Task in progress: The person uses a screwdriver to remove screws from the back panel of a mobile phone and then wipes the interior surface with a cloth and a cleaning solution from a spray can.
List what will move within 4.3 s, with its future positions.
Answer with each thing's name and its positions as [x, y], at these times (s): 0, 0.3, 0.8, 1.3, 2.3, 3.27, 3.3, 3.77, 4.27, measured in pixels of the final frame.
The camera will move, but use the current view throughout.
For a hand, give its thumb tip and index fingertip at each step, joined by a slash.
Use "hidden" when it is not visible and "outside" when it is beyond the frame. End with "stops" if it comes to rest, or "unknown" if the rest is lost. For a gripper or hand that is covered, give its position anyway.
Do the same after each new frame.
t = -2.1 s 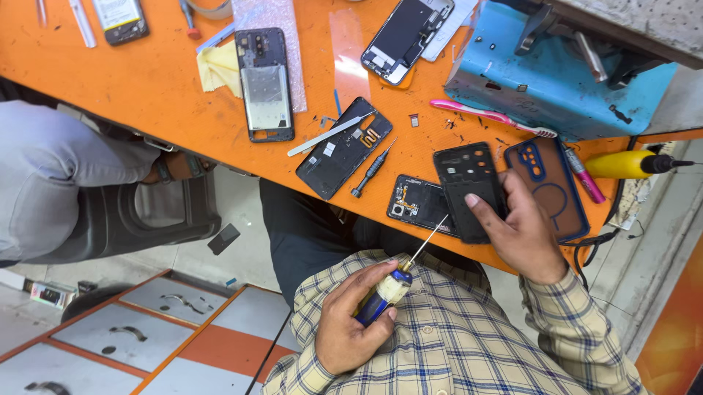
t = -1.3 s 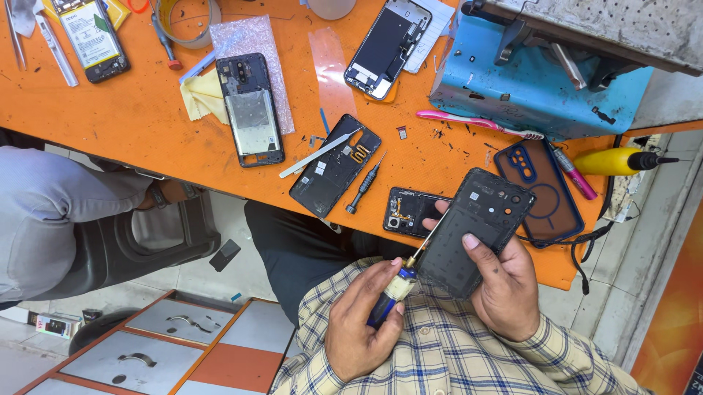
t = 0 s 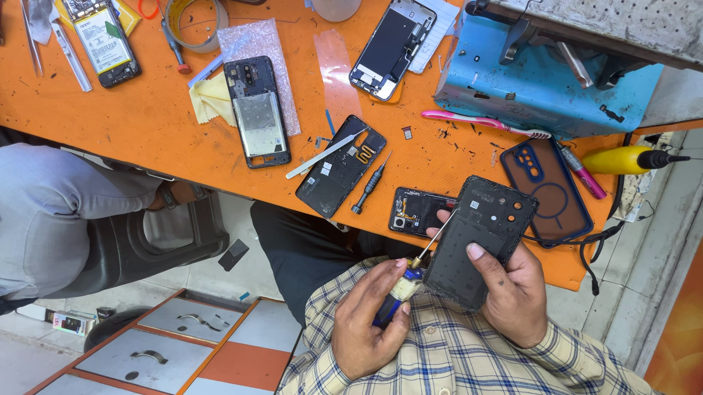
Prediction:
black phone back panel: [480, 241] [483, 248] [481, 249] [479, 249] [481, 255] [480, 258] stops
right hand: [475, 248]/[460, 212] [476, 252]/[459, 219] [474, 254]/[458, 223] [473, 255]/[455, 226] [475, 261]/[457, 230] [475, 262]/[453, 236] stops

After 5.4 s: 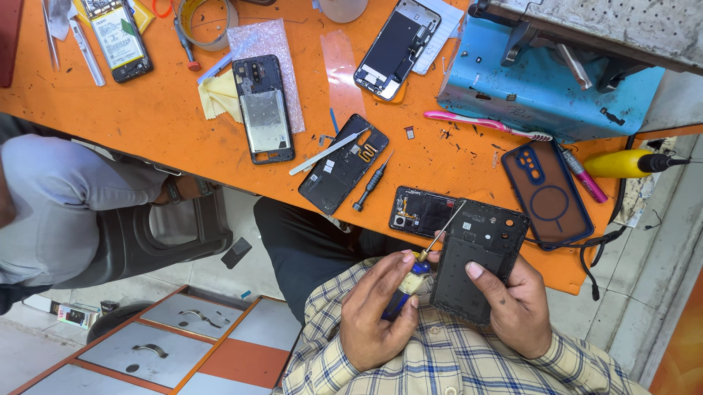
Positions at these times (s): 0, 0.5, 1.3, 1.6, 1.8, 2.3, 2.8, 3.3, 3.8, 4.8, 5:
black phone back panel: [479, 261] [476, 261] [473, 256] [490, 234] [474, 217] [461, 205] [461, 205] [463, 205] [488, 230] [470, 266] [469, 268]
blue and yellow screwdriver: [411, 282] [415, 280] [410, 273] [368, 258] [379, 267] [398, 297] [383, 332] [382, 295] [395, 291] [414, 290] [414, 290]
left hand: [415, 299]/[410, 256] [419, 297]/[412, 255] [411, 287]/[397, 248] [380, 274]/[356, 238] [393, 286]/[372, 242] [401, 321]/[404, 272] [383, 349]/[398, 307] [382, 319]/[384, 273] [396, 315]/[396, 265] [411, 310]/[413, 265] [412, 310]/[413, 265]
right hand: [474, 266]/[455, 240] [473, 265]/[455, 240] [467, 265]/[447, 246] [487, 246]/[485, 219] [477, 226]/[480, 195] [471, 248]/[459, 228] [556, 223]/[561, 216] [450, 215]/[472, 154] [477, 212]/[481, 196] [482, 241]/[462, 218] [479, 243]/[459, 221]

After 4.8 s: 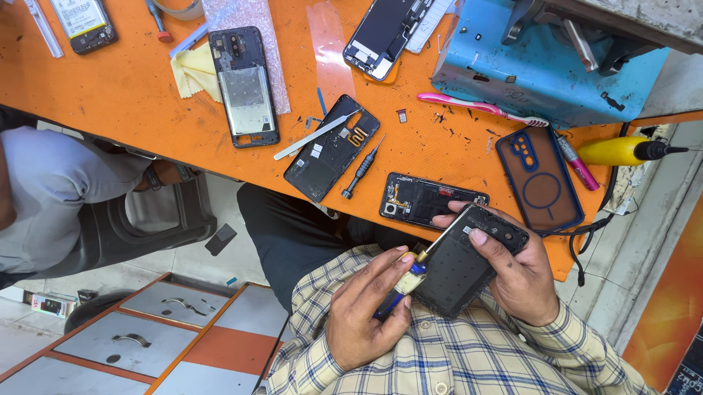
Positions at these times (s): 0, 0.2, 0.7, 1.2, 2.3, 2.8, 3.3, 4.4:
black phone back panel: [469, 259] [468, 261] [499, 221] [497, 228] [508, 242] [509, 247] [508, 255] [513, 265]
blue and yellow screwdriver: [409, 282] [409, 282] [377, 276] [381, 291] [389, 292] stops
left hand: [406, 302]/[408, 257] [406, 302]/[409, 257] [382, 293]/[372, 251] [375, 311]/[382, 271] [380, 315]/[391, 275] [381, 313]/[391, 274] [382, 313]/[393, 274] [379, 320]/[394, 282]
right hand: [479, 232]/[459, 208] [476, 234]/[455, 210] [493, 207]/[494, 184] [456, 218]/[439, 192] [461, 240]/[439, 213] [465, 248]/[442, 220] [465, 260]/[441, 231] [474, 274]/[430, 228]

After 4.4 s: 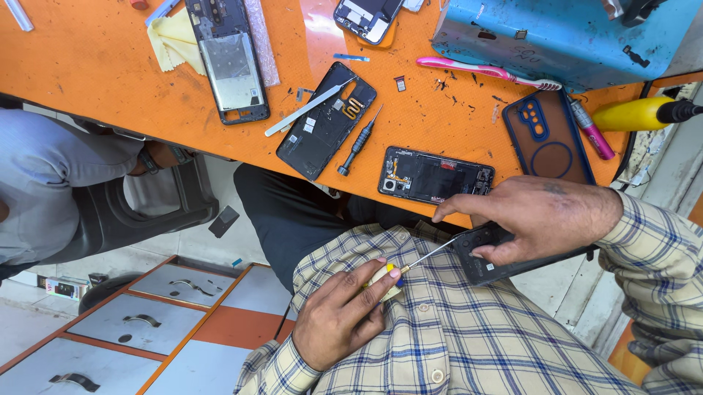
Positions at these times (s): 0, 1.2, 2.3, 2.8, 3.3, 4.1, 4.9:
black phone back panel: [518, 250] [512, 255] [462, 205] [480, 174] [480, 174] [480, 174] [487, 185]
blue and yellow screwdriver: [389, 284] [395, 286] [357, 291] [381, 290] [397, 323] [418, 239] [429, 240]
left hand: [379, 308]/[394, 270] [386, 311]/[405, 275] [353, 309]/[355, 267] [388, 318]/[387, 264] [391, 349]/[410, 297] [424, 264]/[422, 216] [432, 263]/[433, 217]
right hand: [477, 260]/[431, 213] [485, 277]/[459, 242] [459, 212]/[445, 191] [465, 236]/[450, 216] [574, 243]/[577, 229] [534, 158]/[554, 143] [535, 173]/[549, 164]

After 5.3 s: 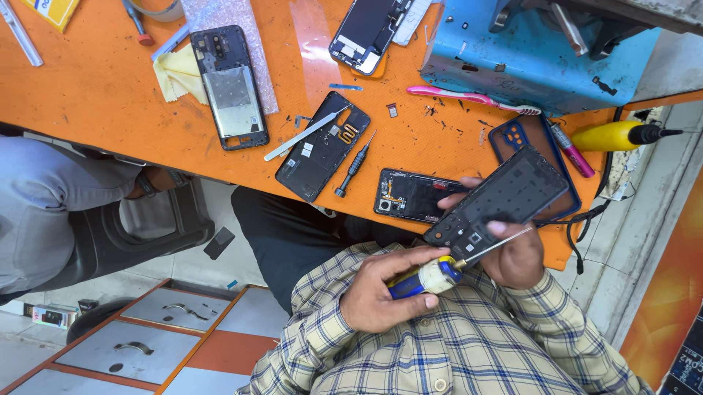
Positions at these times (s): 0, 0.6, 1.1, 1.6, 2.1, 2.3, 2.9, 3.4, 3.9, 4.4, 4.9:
black phone back panel: [497, 205] [551, 198] [555, 202] [547, 206] [545, 208] [547, 209] [539, 212] [525, 220] [527, 220] [521, 224] [515, 232]
blue and yellow screwdriver: [435, 276] [394, 286] [400, 287] [402, 288] stops
left hand: [435, 303]/[445, 251] [392, 304]/[391, 262] [394, 304]/[397, 264] [397, 305]/[401, 263] stops
right hand: [492, 220]/[468, 180] [529, 214]/[525, 173] [530, 219]/[528, 176] [525, 224]/[521, 179] [524, 227]/[519, 182] [524, 226]/[523, 182] [517, 229]/[508, 190] [506, 234]/[488, 206] [509, 235]/[490, 205] [502, 238]/[485, 207] [499, 246]/[481, 213]

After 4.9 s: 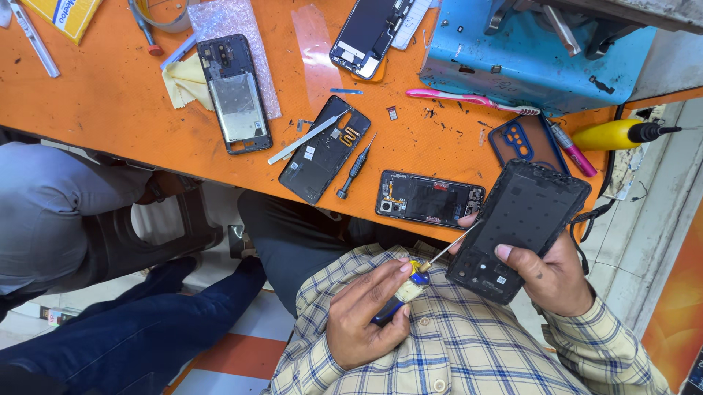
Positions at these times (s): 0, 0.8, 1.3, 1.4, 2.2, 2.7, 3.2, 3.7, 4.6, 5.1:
black phone back panel: [517, 232] [505, 241] [498, 245] [496, 247] [489, 252] [487, 256] [521, 218] [448, 197] stops
blue and yellow screwdriver: [408, 291] [406, 288] [403, 286] [403, 285] [401, 281] [398, 279] [389, 296] [370, 285] [371, 330] [359, 299]
left hand: [405, 307]/[406, 265] [405, 303]/[402, 261] [402, 302]/[399, 259] [402, 302]/[398, 258] [400, 297]/[396, 255] [398, 295]/[393, 253] [381, 314]/[389, 270] [372, 307]/[368, 262] [363, 352]/[379, 308] [361, 325]/[362, 274]
right hand: [502, 246]/[483, 213] [492, 255]/[467, 232] [488, 259]/[467, 221] [487, 260]/[465, 223] [479, 266]/[455, 237] [481, 270]/[456, 237] [505, 234]/[488, 212] [458, 218]/[479, 194] [508, 243]/[512, 224] [488, 183]/[504, 151]

